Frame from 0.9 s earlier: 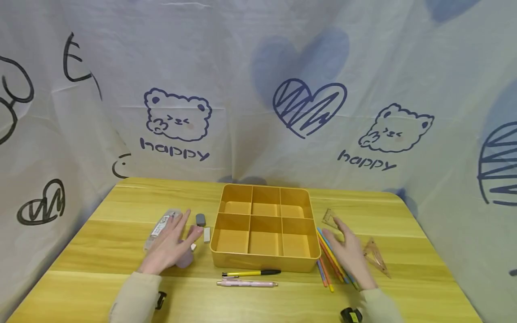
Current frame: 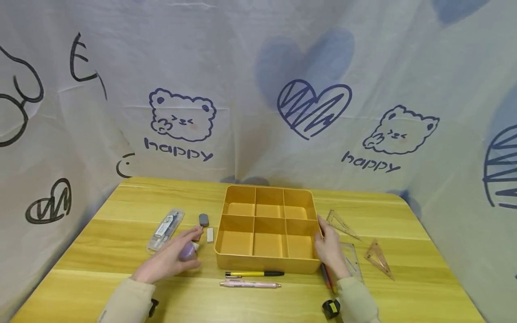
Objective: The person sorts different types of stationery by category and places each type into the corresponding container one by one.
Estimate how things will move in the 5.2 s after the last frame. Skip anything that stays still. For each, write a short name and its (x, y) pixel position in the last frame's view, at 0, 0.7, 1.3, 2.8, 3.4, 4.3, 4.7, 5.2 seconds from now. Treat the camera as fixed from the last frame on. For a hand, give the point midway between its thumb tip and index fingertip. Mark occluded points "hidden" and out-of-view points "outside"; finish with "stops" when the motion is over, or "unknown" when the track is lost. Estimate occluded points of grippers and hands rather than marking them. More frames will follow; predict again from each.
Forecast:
purple pencil sharpener: (187, 253) (188, 255) (193, 248) (219, 209) (231, 192) (246, 201) (247, 204) (246, 208)
left hand: (203, 242) (200, 248) (202, 237) (226, 200) (238, 187) (248, 196) (247, 202) (243, 206)

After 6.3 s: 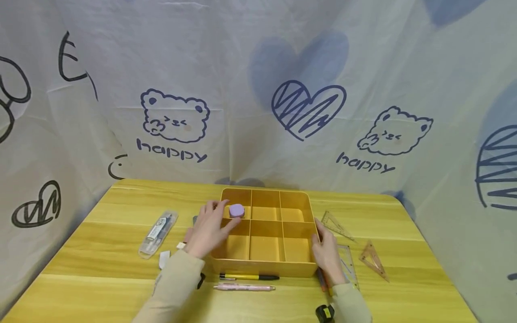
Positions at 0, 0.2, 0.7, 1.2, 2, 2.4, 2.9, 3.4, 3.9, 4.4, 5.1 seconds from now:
clear brownish triangle ruler: (334, 225) (334, 225) (334, 225) (334, 225) (334, 225) (327, 221) (323, 220) (323, 219) (326, 219) (331, 208) (309, 196)
left hand: (235, 207) (227, 212) (227, 215) stops
right hand: (309, 222) (309, 221) (309, 221) (318, 216) (330, 220) (325, 226) (326, 228) (325, 232) (328, 228) (332, 215) (307, 196)

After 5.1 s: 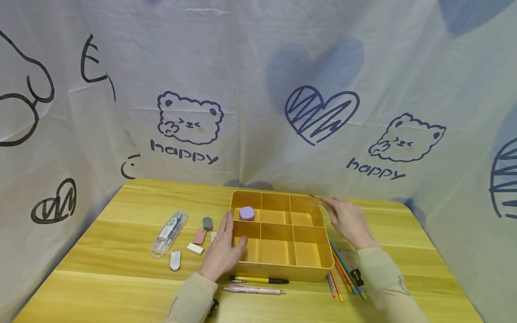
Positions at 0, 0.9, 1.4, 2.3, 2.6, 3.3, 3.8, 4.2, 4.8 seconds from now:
clear brownish triangle ruler: (321, 200) (287, 215) (286, 218) stops
right hand: (317, 200) (289, 213) (290, 213) (340, 229) (345, 240) (344, 248) (343, 255) (345, 263) (342, 262)

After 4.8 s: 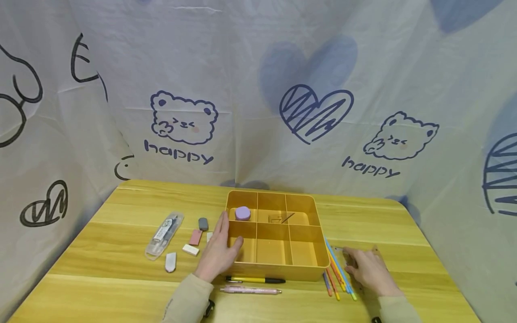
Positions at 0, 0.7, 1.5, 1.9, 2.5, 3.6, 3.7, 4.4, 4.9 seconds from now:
clear colorless triangle ruler: (343, 254) (343, 254) (345, 257) (345, 256) (344, 256) (349, 252) (351, 248) (343, 219) (320, 207)
right hand: (337, 260) (342, 264) (339, 257) (342, 260) (340, 258) (346, 253) (348, 250) (339, 220) (321, 211)

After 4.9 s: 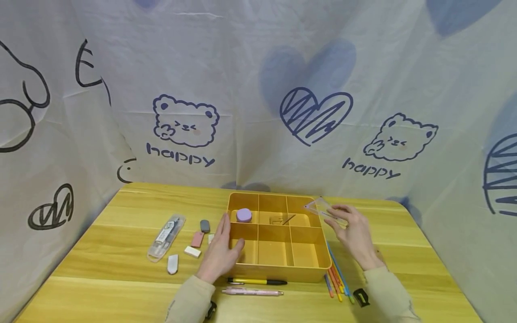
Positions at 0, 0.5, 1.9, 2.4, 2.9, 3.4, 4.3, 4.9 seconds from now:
clear colorless triangle ruler: (321, 208) (293, 204) (273, 213) stops
right hand: (322, 212) (296, 204) (352, 231) (363, 251) (364, 261) (362, 262) (373, 266) (376, 255)

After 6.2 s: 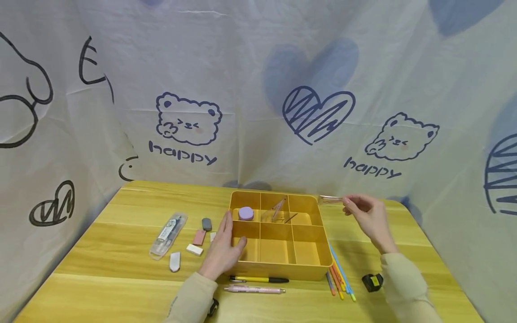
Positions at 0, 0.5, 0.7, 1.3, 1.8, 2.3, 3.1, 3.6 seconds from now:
orange translucent triangle ruler: (331, 200) (307, 199) (300, 202) (285, 208) (281, 215) (277, 218) stops
right hand: (336, 197) (314, 194) (307, 196) (292, 202) (292, 206) (322, 215) (338, 252) (337, 253)

